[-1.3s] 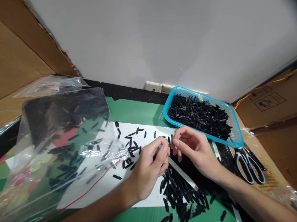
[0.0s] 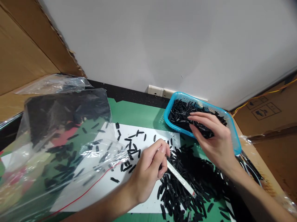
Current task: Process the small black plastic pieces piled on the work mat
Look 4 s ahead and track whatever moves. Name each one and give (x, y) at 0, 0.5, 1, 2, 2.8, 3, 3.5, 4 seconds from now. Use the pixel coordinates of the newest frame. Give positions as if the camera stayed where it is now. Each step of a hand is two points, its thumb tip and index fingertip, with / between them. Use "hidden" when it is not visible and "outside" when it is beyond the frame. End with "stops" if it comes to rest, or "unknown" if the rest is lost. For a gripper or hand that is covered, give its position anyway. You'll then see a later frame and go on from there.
long white metal blade tool: (178, 176) (182, 181) (180, 177) (179, 176) (180, 176) (179, 175) (183, 181) (180, 176)
small black plastic piece: hidden hidden (164, 162) (170, 149) (172, 147) (187, 125) hidden hidden
small black plastic piece: hidden hidden hidden hidden hidden hidden (162, 164) (169, 141)
handful of black plastic pieces: hidden (162, 171) (161, 169) hidden hidden (158, 163) (160, 173) (158, 163)
left hand: (167, 144)/(168, 158) (163, 143)/(172, 145) (163, 142)/(170, 144) (170, 142)/(165, 158) (170, 146)/(168, 161) (162, 139)/(167, 154) (161, 143)/(166, 140) (171, 141)/(165, 146)
right hand: (194, 125)/(189, 121) (165, 168)/(159, 167) (166, 162)/(166, 168) (170, 149)/(170, 156) (173, 146)/(178, 163) (188, 131)/(186, 130) (166, 165)/(161, 167) (171, 140)/(171, 145)

